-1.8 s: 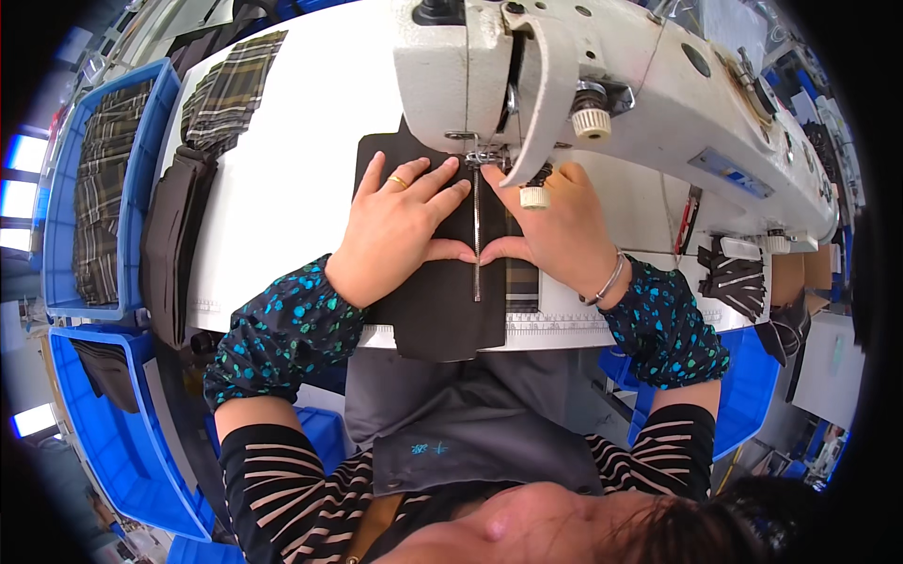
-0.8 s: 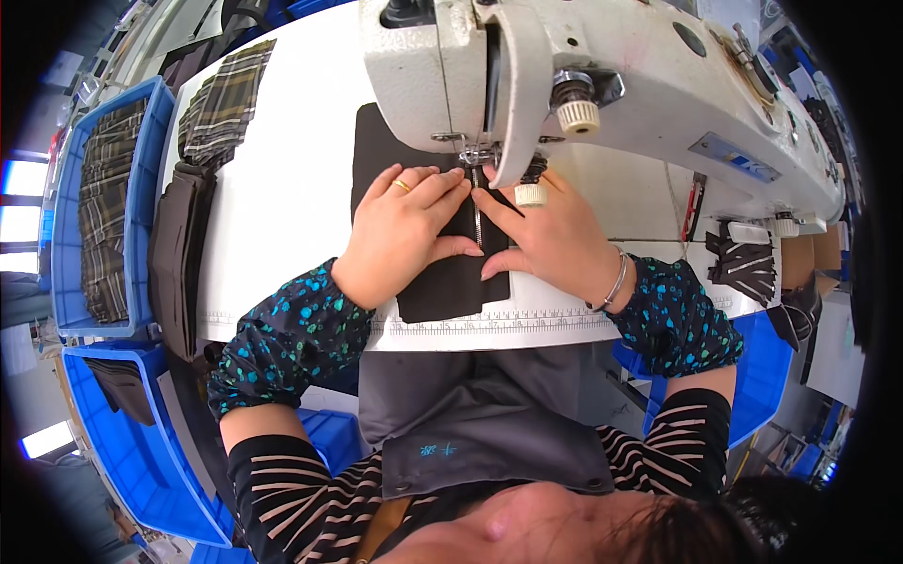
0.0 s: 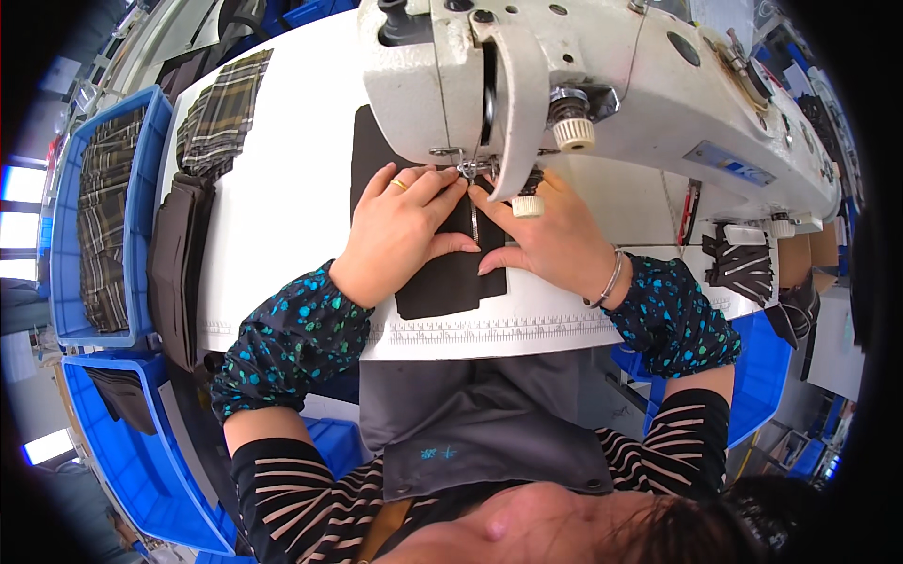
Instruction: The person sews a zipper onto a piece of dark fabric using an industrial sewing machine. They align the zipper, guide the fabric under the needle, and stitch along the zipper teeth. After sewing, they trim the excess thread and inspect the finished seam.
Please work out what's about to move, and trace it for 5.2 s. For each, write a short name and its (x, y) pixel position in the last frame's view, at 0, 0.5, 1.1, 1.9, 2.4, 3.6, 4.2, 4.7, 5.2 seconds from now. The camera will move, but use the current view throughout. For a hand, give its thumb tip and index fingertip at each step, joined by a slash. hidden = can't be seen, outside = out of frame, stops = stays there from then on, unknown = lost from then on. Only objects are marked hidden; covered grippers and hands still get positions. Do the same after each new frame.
dark fabric piece with zipper: (450, 210) (446, 197) (444, 178) (439, 183) (426, 173) (410, 160) (409, 161) (410, 158) (508, 186)
left hand: (467, 248)/(458, 185) (464, 269)/(466, 216) (467, 239)/(463, 191) (464, 265)/(464, 219) (471, 245)/(466, 200) (470, 234)/(469, 201) (469, 224)/(465, 191) (469, 225)/(464, 190) (459, 228)/(457, 197)
right hand: (485, 271)/(489, 205) (489, 298)/(484, 241) (485, 280)/(485, 218) (491, 272)/(492, 227) (492, 258)/(499, 219) (498, 237)/(495, 195) (491, 240)/(490, 194) (489, 241)/(492, 194) (493, 237)/(494, 209)

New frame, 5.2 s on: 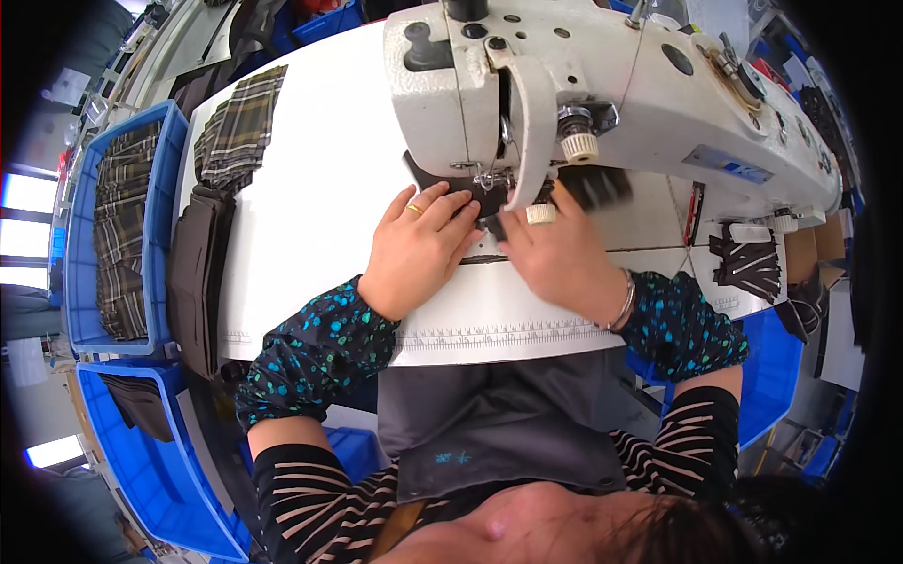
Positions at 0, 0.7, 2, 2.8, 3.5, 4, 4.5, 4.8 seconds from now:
dark fabric piece with zipper: (519, 195) (579, 202) (597, 199) (527, 189) (522, 189) (518, 193) stops
left hand: (473, 236)/(471, 206) (506, 242)/(522, 212) (535, 236)/(561, 195) (459, 275)/(464, 246) (421, 205)/(399, 207) (443, 215)/(446, 183) (445, 185)/(464, 155) (442, 188)/(459, 156)

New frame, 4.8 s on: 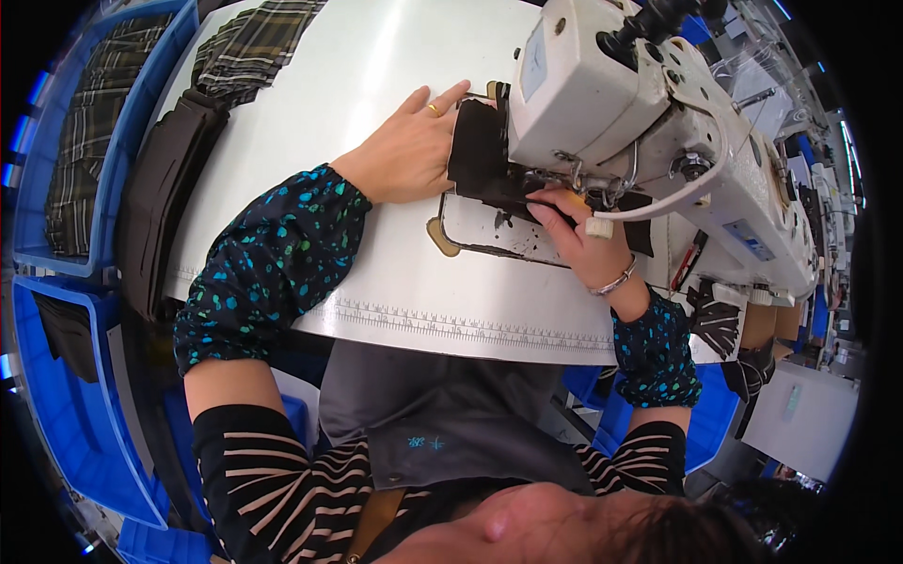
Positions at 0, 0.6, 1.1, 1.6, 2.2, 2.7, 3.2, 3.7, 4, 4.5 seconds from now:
dark fabric piece with zipper: (528, 196) (532, 201) (530, 203) (530, 202) (547, 205) (546, 199) (551, 195) (554, 194) (550, 193) (542, 203)
left hand: (457, 167)/(483, 142) (415, 121)/(440, 92) (476, 230)/(492, 200) (484, 225)/(497, 196) (487, 223)/(502, 193) (495, 225)/(507, 191) (498, 223)/(511, 189) (500, 225)/(511, 193) (497, 222)/(509, 193) (470, 218)/(497, 193)
right hand: (536, 217)/(536, 199) (519, 249)/(526, 206) (523, 247)/(528, 201) (524, 238)/(526, 196) (835, 267)/(837, 259) (813, 290)/(816, 284) (803, 298)/(805, 295) (826, 282)/(817, 280) (820, 285)/(813, 282) (779, 302)/(781, 292)

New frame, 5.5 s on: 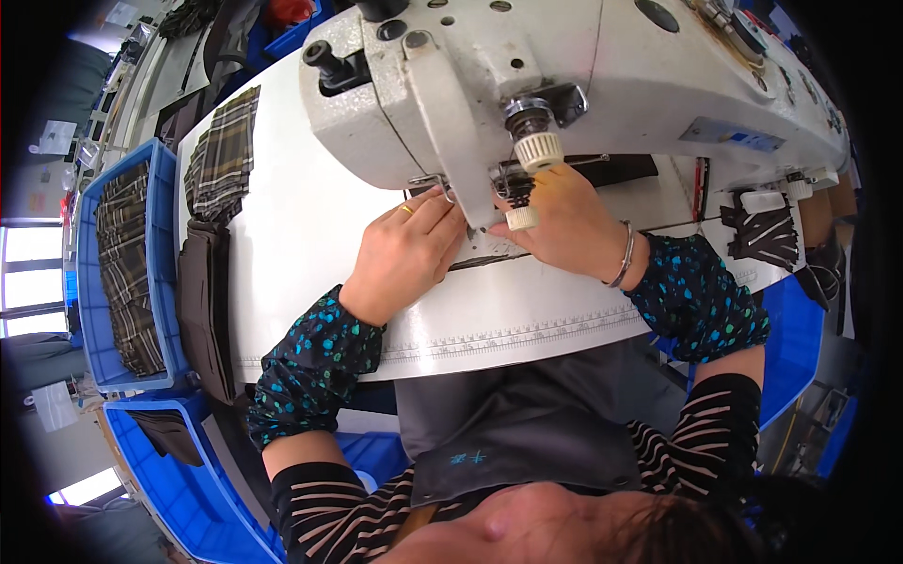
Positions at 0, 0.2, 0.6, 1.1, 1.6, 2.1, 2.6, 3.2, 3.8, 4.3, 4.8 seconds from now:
dark fabric piece with zipper: (531, 180) (530, 184) (523, 181) (523, 181) (528, 177) (529, 177) (521, 269) (524, 272) (525, 269) stops
left hand: (452, 228)/(461, 202) (461, 226)/(470, 200) (457, 224)/(467, 200) (454, 226)/(462, 205) (455, 224)/(464, 200) (457, 225)/(462, 200) (461, 241)/(458, 208) (484, 283)/(459, 207) (487, 281)/(466, 208) (484, 279)/(466, 206) (480, 270)/(460, 202)
right hand: (498, 235)/(504, 204) (501, 237)/(506, 203) (499, 233)/(501, 200) (496, 232)/(501, 204) (501, 233)/(507, 202) (500, 236)/(506, 202) (525, 275)/(519, 243) (509, 282)/(496, 222) (511, 282)/(501, 222) (509, 279)/(496, 218) (516, 315)/(502, 236)

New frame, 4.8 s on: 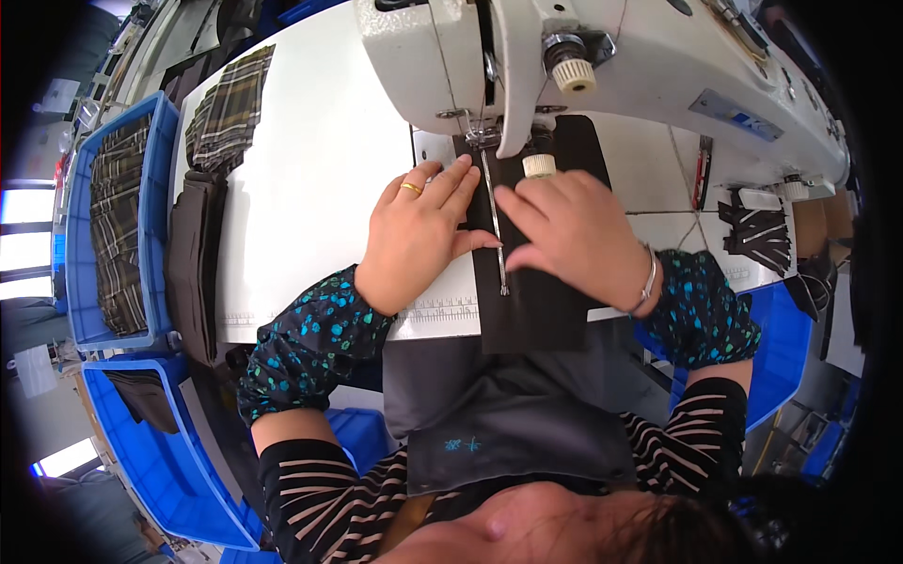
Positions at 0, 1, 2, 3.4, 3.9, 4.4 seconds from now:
dark fabric piece with zipper: (533, 237) (537, 219) (558, 220) (548, 221) (535, 228) (528, 220)
left hand: (485, 239)/(472, 169) (490, 303)/(495, 289) (502, 312)/(511, 295) (485, 340)/(488, 313) (470, 337)/(485, 314) (462, 332)/(474, 305)
right hand: (517, 287)/(511, 206) (553, 295)/(539, 237) (594, 303)/(581, 286) (593, 313)/(588, 295) (562, 364)/(558, 356) (501, 279)/(490, 217)

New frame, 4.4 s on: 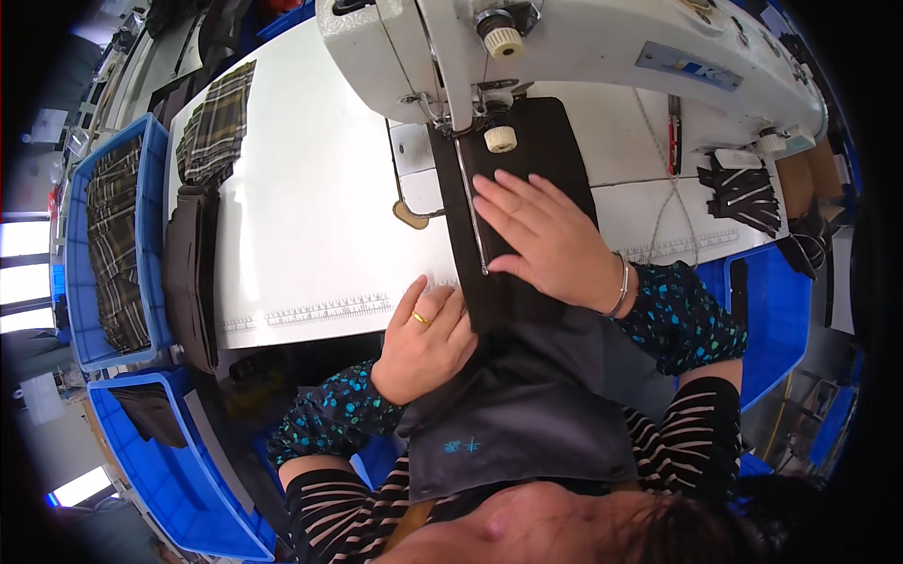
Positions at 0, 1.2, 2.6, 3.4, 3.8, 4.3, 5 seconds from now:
dark fabric piece with zipper: (516, 209) (509, 211) (501, 170) (482, 148) (482, 142) (490, 153) (479, 152)
left hand: (465, 329)/(474, 298) (472, 288)/(461, 215) (475, 264)/(466, 208) (469, 209)/(458, 165) (470, 205)/(455, 165) (469, 204)/(459, 162) (467, 199)/(453, 157)
right hand: (497, 269)/(479, 207) (498, 289)/(482, 212) (503, 262)/(493, 202) (497, 208)/(486, 162) (498, 204)/(477, 151) (515, 161)/(510, 150) (489, 202)/(471, 154)

